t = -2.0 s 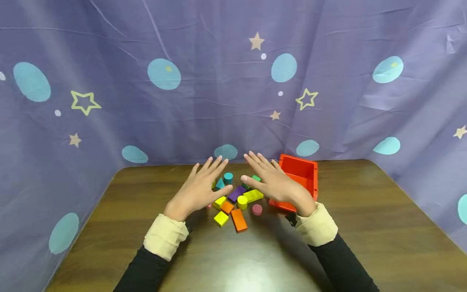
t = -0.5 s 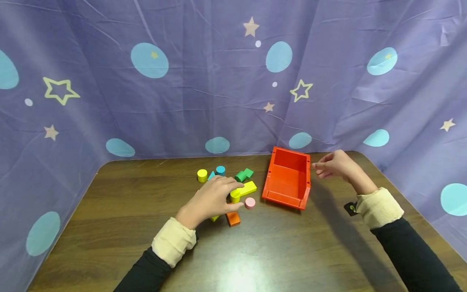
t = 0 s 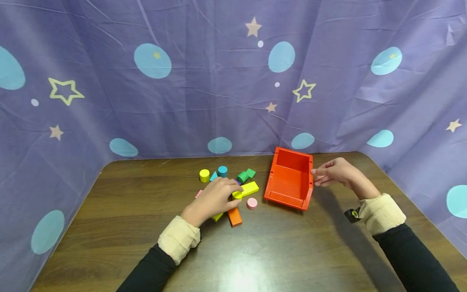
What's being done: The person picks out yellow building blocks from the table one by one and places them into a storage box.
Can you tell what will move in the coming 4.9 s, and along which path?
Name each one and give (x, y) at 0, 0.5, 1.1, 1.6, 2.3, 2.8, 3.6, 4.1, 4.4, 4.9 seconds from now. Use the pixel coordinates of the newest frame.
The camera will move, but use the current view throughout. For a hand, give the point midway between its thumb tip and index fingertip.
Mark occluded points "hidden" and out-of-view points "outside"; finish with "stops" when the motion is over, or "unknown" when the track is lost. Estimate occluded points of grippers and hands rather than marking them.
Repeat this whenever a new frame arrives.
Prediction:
yellow cylinder block: (237, 196) (238, 196) (237, 196) (238, 195) (240, 197) (241, 198) (242, 198) (243, 195) (247, 183) (267, 165)
left hand: (237, 196) (238, 197) (239, 197) (238, 197) (236, 199) (232, 196) (237, 199) (238, 196) (243, 185) (265, 167)

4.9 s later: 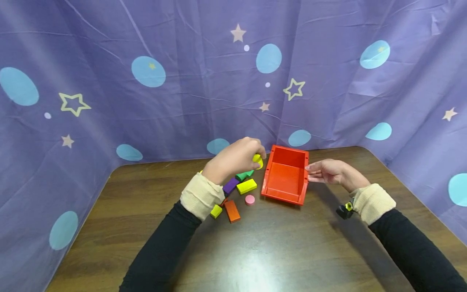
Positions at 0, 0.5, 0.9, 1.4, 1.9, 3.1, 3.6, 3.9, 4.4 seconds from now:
yellow cylinder block: (258, 161) (282, 159) (289, 159) (292, 161) (294, 167) stops
left hand: (257, 164) (281, 160) (287, 160) (290, 162) (291, 167) (290, 167) (294, 164) (294, 163) (290, 165)

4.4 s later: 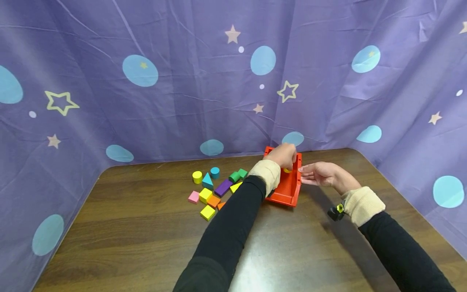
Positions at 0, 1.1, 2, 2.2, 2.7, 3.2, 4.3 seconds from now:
left hand: (284, 166) (286, 172) (286, 173) (286, 173) (281, 163) (271, 153) (219, 180)

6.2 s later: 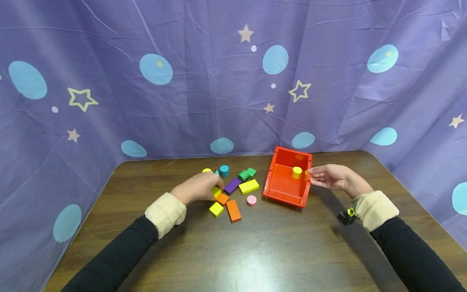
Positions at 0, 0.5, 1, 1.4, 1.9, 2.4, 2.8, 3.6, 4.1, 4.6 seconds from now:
yellow cube block: (217, 192) (216, 193) (216, 192) (216, 192) (215, 185) (221, 173) (237, 167) (268, 158) (288, 155) (291, 154)
left hand: (212, 196) (212, 197) (212, 197) (211, 195) (211, 187) (217, 177) (234, 170) (264, 161) (286, 156) (289, 155)

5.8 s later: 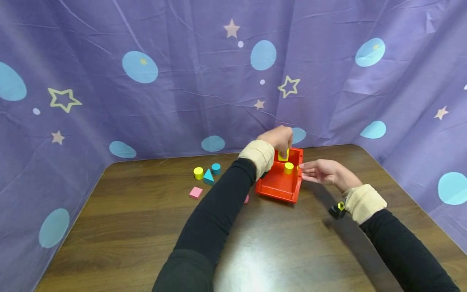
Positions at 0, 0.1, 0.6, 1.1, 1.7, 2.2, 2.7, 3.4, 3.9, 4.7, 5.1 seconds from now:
yellow cube block: (283, 155) (284, 156) (283, 160) hidden hidden hidden hidden hidden hidden hidden (272, 166)

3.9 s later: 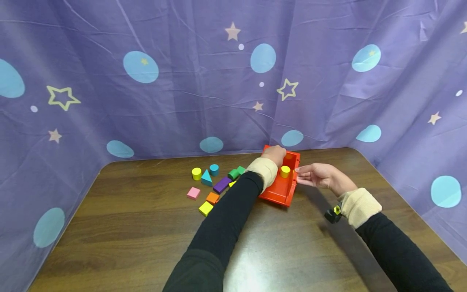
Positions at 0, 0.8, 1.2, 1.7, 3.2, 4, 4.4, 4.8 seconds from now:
left hand: (276, 160) (274, 157) (271, 153) (256, 149) (235, 182) (236, 184) stops

